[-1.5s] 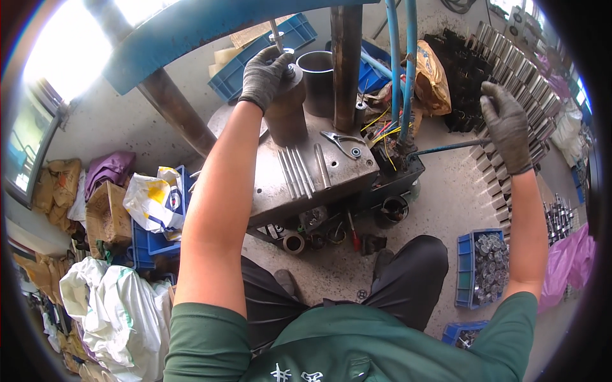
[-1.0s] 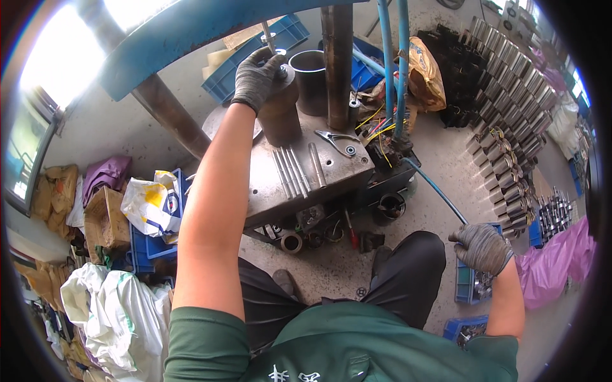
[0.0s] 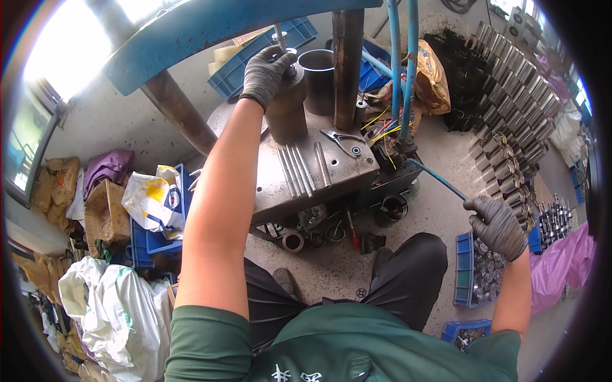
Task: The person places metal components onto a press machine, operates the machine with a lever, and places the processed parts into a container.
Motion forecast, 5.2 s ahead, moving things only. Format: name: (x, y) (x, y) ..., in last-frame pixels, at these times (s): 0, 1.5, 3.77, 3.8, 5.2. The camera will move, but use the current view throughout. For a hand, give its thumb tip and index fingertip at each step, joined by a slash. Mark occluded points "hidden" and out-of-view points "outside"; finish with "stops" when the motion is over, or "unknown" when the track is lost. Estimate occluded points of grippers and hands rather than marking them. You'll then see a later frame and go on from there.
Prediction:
blue press lever with ball knob: (444, 183) (468, 138) (469, 197) stops
metal rotor with shaft: (284, 51) (267, 58) hidden hidden hidden
metal rotor with shaft: hidden hidden (222, 212) (222, 211) (262, 190)
left hand: (296, 54)/(292, 51) (276, 66)/(272, 50) (209, 204)/(220, 207) (206, 205)/(217, 207) (283, 187)/(281, 174)
right hand: (473, 224)/(467, 210) (469, 75)/(472, 71) (416, 210)/(416, 198) (404, 205)/(402, 192) (344, 105)/(345, 97)

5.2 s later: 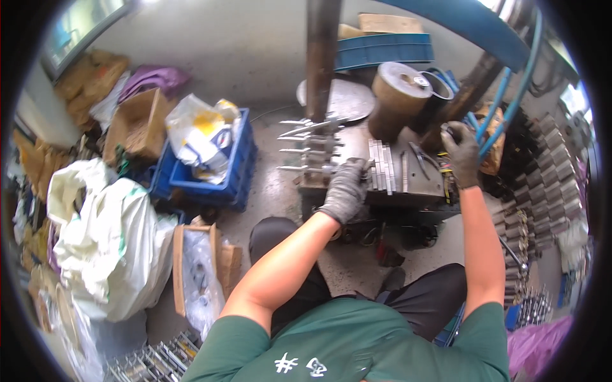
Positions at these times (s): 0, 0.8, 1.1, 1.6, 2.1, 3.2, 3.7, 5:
blue press lever with ball knob: (510, 252) (510, 252) (510, 252) (510, 252) (510, 252) (510, 252) (494, 229) (490, 233)
metal rotor with shaft: (340, 170) (361, 173) (354, 175) (357, 154) (408, 52) (414, 58) stops
small ball bearing: (447, 129) (416, 82) (422, 81) (422, 81) (422, 81) hidden hidden hidden
left hand: (361, 176)/(366, 163) (364, 181)/(360, 174) (359, 180)/(353, 174) (364, 166)/(364, 152) (420, 66)/(414, 50) (426, 73)/(417, 55) stops
right hand: (445, 133)/(448, 127) (415, 82)/(418, 77) (425, 106)/(431, 96) (413, 219)/(410, 207) (400, 219)/(396, 209) (486, 247)/(488, 229) (491, 269)/(491, 255) (485, 278)/(484, 266)

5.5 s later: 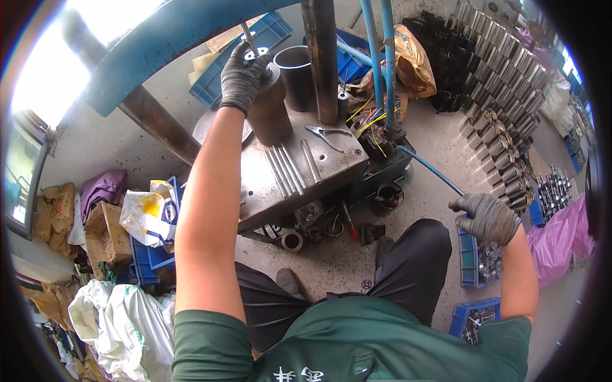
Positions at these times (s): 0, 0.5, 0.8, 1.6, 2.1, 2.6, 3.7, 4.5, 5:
blue press lever with ball knob: (435, 173) (442, 158) (443, 122) (435, 175) (435, 171) (435, 169) (431, 156) (447, 165) (447, 165)
metal rotor with shaft: (255, 52) (256, 52) (255, 52) (255, 50) (255, 50) (256, 50) (296, 119) (485, 300) hidden
left hand: (271, 57)/(256, 45) (266, 53)/(262, 50) (266, 52)/(263, 51) (268, 54)/(262, 52) (270, 54)/(262, 53) (271, 56)/(263, 53) (298, 129)/(308, 112) (337, 242)/(342, 227) (191, 244)/(189, 234)
right hand: (460, 221)/(455, 207) (479, 152)/(478, 134) (471, 63)/(469, 50) (464, 222)/(456, 211) (465, 219)/(457, 207) (469, 202)/(463, 190) (467, 168)/(473, 150) (483, 293)/(479, 294) (474, 255)/(472, 257)

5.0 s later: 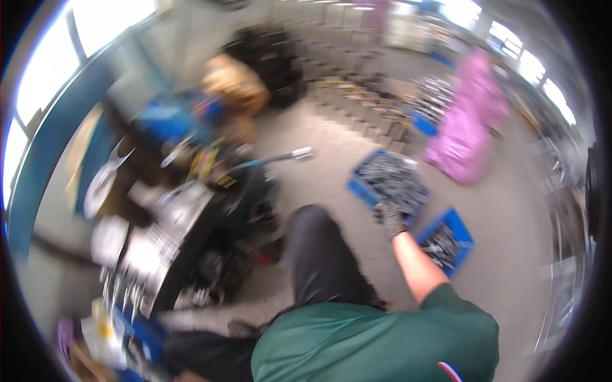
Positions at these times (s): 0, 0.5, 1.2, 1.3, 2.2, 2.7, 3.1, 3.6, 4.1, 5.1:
stack of small bearings: hidden hidden hidden hidden outside (176, 269) (177, 224) (164, 203) (147, 222) (174, 248)
translucent plastic bearing sleeve: hidden hidden hidden hidden outside (181, 268) (183, 222) (169, 200) (160, 232) (177, 249)
left hand: (134, 339)/(130, 333) outside outside outside outside (156, 250)/(174, 255) (159, 245)/(166, 243) (165, 252)/(174, 247) (150, 258)/(164, 247) (160, 252)/(159, 249)
right hand: (378, 205)/(377, 207) (268, 204)/(261, 201) (258, 217)/(251, 215) (259, 214)/(253, 212) (202, 293)/(183, 285) (187, 282)/(187, 277) (182, 204)/(184, 209) (170, 207)/(159, 190) (155, 221)/(148, 204) (173, 237)/(173, 237)

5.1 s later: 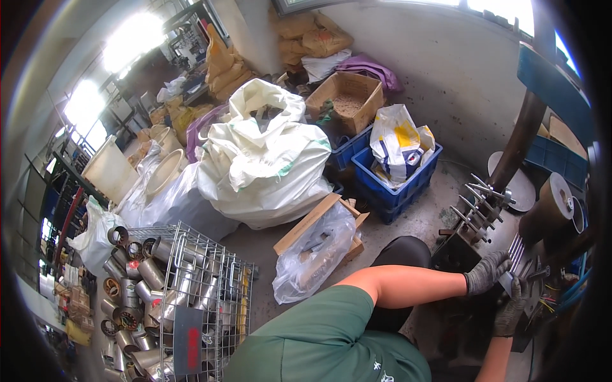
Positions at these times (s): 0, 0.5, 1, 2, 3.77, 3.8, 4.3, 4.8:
metal rotor with shaft: (493, 194) (493, 194) (493, 194) (506, 196) (505, 252) (506, 252) (560, 194) (578, 185)
stack of small bearings: (512, 286) hidden hidden (536, 274) stops
translucent plastic bearing sleeve: (506, 282) (490, 262) hidden hidden hidden hidden hidden hidden
small ball bearing: hidden hidden hidden (543, 269) (570, 203) stops
left hand: (509, 264)/(510, 260) (481, 259)/(488, 244) (308, 129)/(305, 127) (502, 194)/(503, 184) (509, 254)/(510, 257) (509, 254)/(512, 256) (555, 215)/(558, 193) (575, 196)/(578, 179)
right hand: (516, 280)/(515, 278) (514, 277)/(514, 266) (531, 284)/(531, 275) (536, 279)/(546, 271) (568, 214)/(573, 211) (567, 222)/(572, 219) (510, 300)/(511, 301) (505, 310)/(505, 305)

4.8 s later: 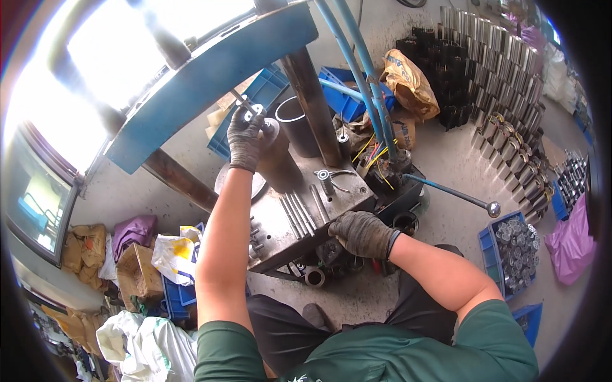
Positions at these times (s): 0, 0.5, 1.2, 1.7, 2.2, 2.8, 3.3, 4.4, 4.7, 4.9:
blue press lever with ball knob: (449, 191) (449, 191) (434, 190) (432, 194) (431, 196) (435, 203) stops
right hand: (340, 236)/(336, 233) (377, 232)/(374, 220) (467, 227)/(455, 208) (467, 232)/(459, 217) (467, 238)/(460, 224) (466, 254)/(461, 242) (468, 238)/(461, 224) (472, 246)/(462, 238) (470, 236)/(463, 224) (471, 245)/(462, 236)

